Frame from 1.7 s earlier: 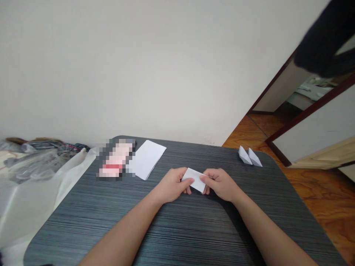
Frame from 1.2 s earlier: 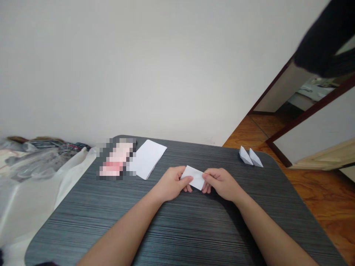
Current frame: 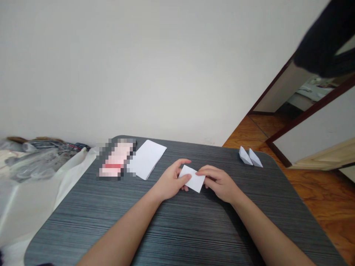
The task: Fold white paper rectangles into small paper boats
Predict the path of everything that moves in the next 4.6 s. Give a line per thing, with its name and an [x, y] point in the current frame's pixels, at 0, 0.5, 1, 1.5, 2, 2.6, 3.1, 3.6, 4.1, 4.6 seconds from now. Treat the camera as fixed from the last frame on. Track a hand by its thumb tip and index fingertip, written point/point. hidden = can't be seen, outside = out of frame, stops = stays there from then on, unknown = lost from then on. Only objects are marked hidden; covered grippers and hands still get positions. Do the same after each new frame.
folded white paper: [192, 179] [195, 171] [192, 177] stops
left hand: [192, 176]/[192, 163] [195, 178]/[197, 175] [193, 177]/[196, 183] [193, 176]/[197, 185] [193, 175]/[196, 183] [189, 171]/[194, 178] stops
right hand: [204, 178]/[196, 176] [204, 174]/[202, 180] [202, 176]/[197, 180] [202, 177]/[195, 171] [203, 177]/[195, 171] [204, 180]/[193, 175] [206, 171]/[200, 177] [202, 176]/[199, 184] [203, 173]/[199, 180] [202, 176]/[201, 185]

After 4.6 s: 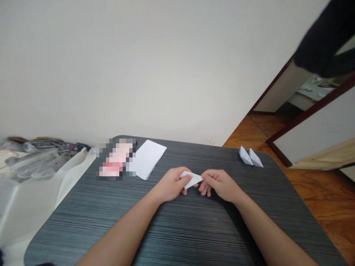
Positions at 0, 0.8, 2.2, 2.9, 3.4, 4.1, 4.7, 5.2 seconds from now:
left hand: [192, 176]/[195, 180] [192, 178]/[194, 181] [195, 179]/[196, 182] [194, 178]/[196, 185] [191, 174]/[193, 181] [189, 171]/[189, 181] [189, 170]/[189, 182] [193, 176]/[195, 179]

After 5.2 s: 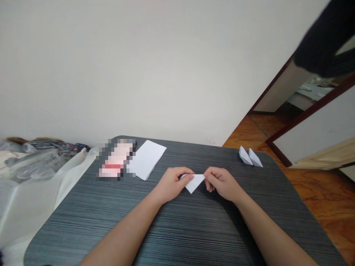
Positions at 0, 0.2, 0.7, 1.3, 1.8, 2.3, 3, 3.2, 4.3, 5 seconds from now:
left hand: [193, 176]/[196, 179] [194, 178]/[196, 183] [195, 180]/[197, 183] [195, 180]/[196, 182] [191, 175]/[190, 178] [194, 180]/[190, 186] [193, 180]/[192, 185] [193, 178]/[192, 185] [192, 177]/[191, 182] [191, 178]/[193, 181]
right hand: [205, 174]/[208, 184] [204, 175]/[203, 182] [202, 177]/[197, 176] [201, 176]/[203, 180] [200, 178]/[200, 181] [199, 181]/[200, 187] [199, 180]/[200, 189] [200, 178]/[202, 188] [200, 183]/[198, 183] [201, 187]/[200, 183]

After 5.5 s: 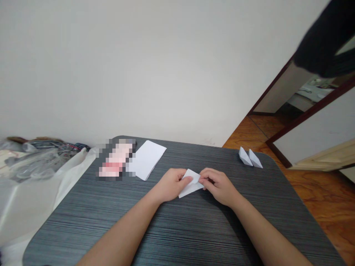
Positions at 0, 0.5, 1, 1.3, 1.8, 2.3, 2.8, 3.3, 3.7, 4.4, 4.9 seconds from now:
folded white paper: [191, 183] [195, 177] [194, 177] [194, 177] [194, 178] [195, 177] [196, 180] [194, 177] [193, 176] [195, 173] [195, 172]
left hand: [192, 178]/[192, 185] [193, 180]/[196, 175] [192, 176]/[193, 178] [192, 177]/[193, 178] [193, 178]/[193, 179] [193, 178]/[192, 181] [193, 180]/[191, 187] [192, 177]/[191, 183] [192, 176]/[190, 181] [187, 170]/[188, 178] [186, 169]/[186, 176]
right hand: [201, 180]/[201, 186] [204, 175]/[203, 179] [203, 175]/[202, 178] [203, 175]/[201, 172] [199, 179]/[197, 174] [198, 180]/[199, 185] [196, 182]/[194, 186] [198, 179]/[200, 186] [200, 177]/[202, 185] [204, 175]/[205, 183] [205, 173]/[206, 182]

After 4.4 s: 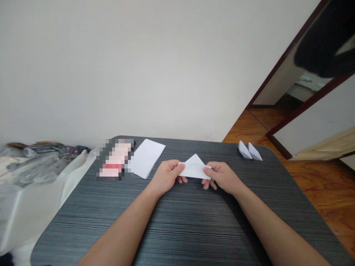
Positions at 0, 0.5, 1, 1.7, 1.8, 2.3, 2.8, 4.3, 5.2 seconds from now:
folded white paper: [195, 168] [194, 167] [192, 168] [197, 176] [195, 174] [197, 180] [195, 175] [191, 174] [190, 172]
left hand: [186, 165]/[187, 172] [185, 164]/[186, 171] [187, 166]/[187, 164] [190, 173]/[191, 163] [191, 174]/[192, 163] [189, 167]/[194, 171] [189, 169]/[190, 174] [189, 170]/[190, 174] [189, 169]/[190, 171]
right hand: [203, 169]/[205, 177] [204, 167]/[206, 176] [205, 168]/[206, 178] [203, 174]/[198, 174] [202, 173]/[199, 174] [201, 174]/[193, 170] [201, 173]/[196, 165] [202, 172]/[197, 168] [201, 183]/[192, 174]

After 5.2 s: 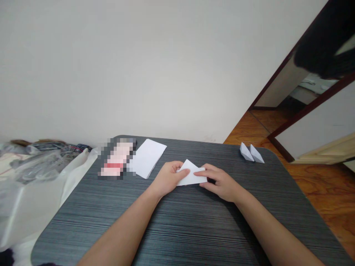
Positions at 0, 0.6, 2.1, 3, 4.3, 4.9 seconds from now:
folded white paper: [191, 174] [190, 175] [195, 165] [194, 167] [192, 169] [193, 170]
left hand: [190, 170]/[191, 172] [191, 174]/[192, 177] [187, 167]/[188, 169] [188, 170]/[187, 158] [191, 171]/[190, 174] [192, 172]/[191, 176]
right hand: [202, 185]/[194, 175] [202, 180]/[196, 180] [206, 171]/[202, 171] [204, 171]/[203, 166] [202, 174]/[203, 182] [201, 177]/[201, 184]

